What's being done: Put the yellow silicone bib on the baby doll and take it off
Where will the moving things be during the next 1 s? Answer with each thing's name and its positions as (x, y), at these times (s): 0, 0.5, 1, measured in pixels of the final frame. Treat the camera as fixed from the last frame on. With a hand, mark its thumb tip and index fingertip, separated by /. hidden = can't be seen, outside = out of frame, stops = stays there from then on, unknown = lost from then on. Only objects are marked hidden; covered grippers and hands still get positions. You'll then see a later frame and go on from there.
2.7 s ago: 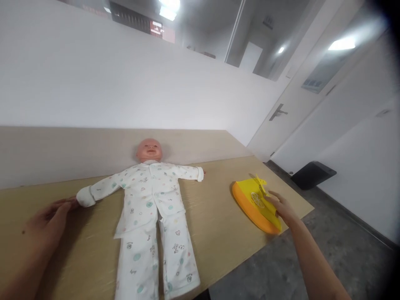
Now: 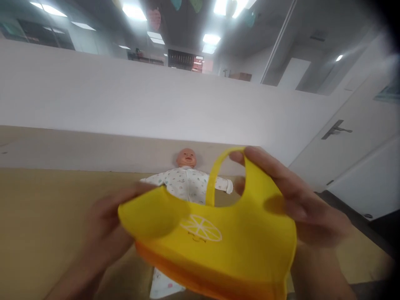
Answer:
yellow silicone bib with orange pocket: (212, 238) (196, 189) (192, 187)
right hand: (290, 206)/(251, 157) (237, 171)/(229, 139) (228, 171)/(222, 144)

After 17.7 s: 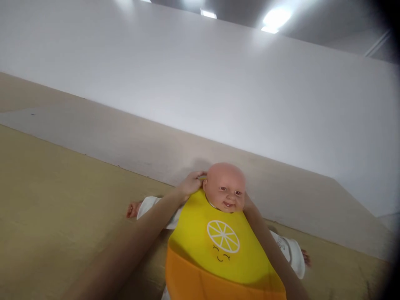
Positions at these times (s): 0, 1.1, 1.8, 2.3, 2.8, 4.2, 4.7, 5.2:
yellow silicone bib with orange pocket: (219, 250) (218, 247) (214, 242) (213, 239) (215, 243) (218, 240) stops
baby doll in white pajamas: (224, 202) (218, 197) (215, 196) (207, 253) (207, 253) (207, 253) (208, 271) (207, 271)
left hand: (207, 185)/(213, 179) (199, 184)/(208, 183) (196, 181)/(205, 181) (199, 184)/(203, 180) unknown
right hand: (227, 187)/(224, 187) (227, 190)/(223, 187) (231, 191)/(226, 189) (234, 195)/(229, 192) (252, 232)/(247, 226) (319, 275)/(301, 264) (302, 261)/(305, 277) (301, 260)/(303, 278)

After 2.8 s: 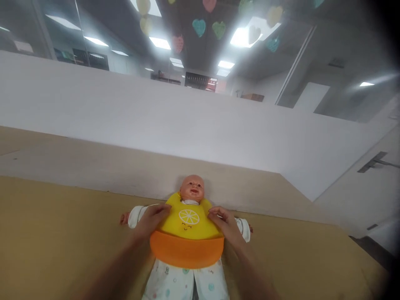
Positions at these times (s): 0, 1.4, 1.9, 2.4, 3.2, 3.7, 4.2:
baby doll in white pajamas: (189, 242) (189, 242) (191, 262) (190, 261) (190, 261) (190, 264) (190, 264)
right hand: (210, 213)/(210, 213) (255, 233)/(252, 235) (247, 229)/(253, 241) (249, 230)/(254, 244) unknown

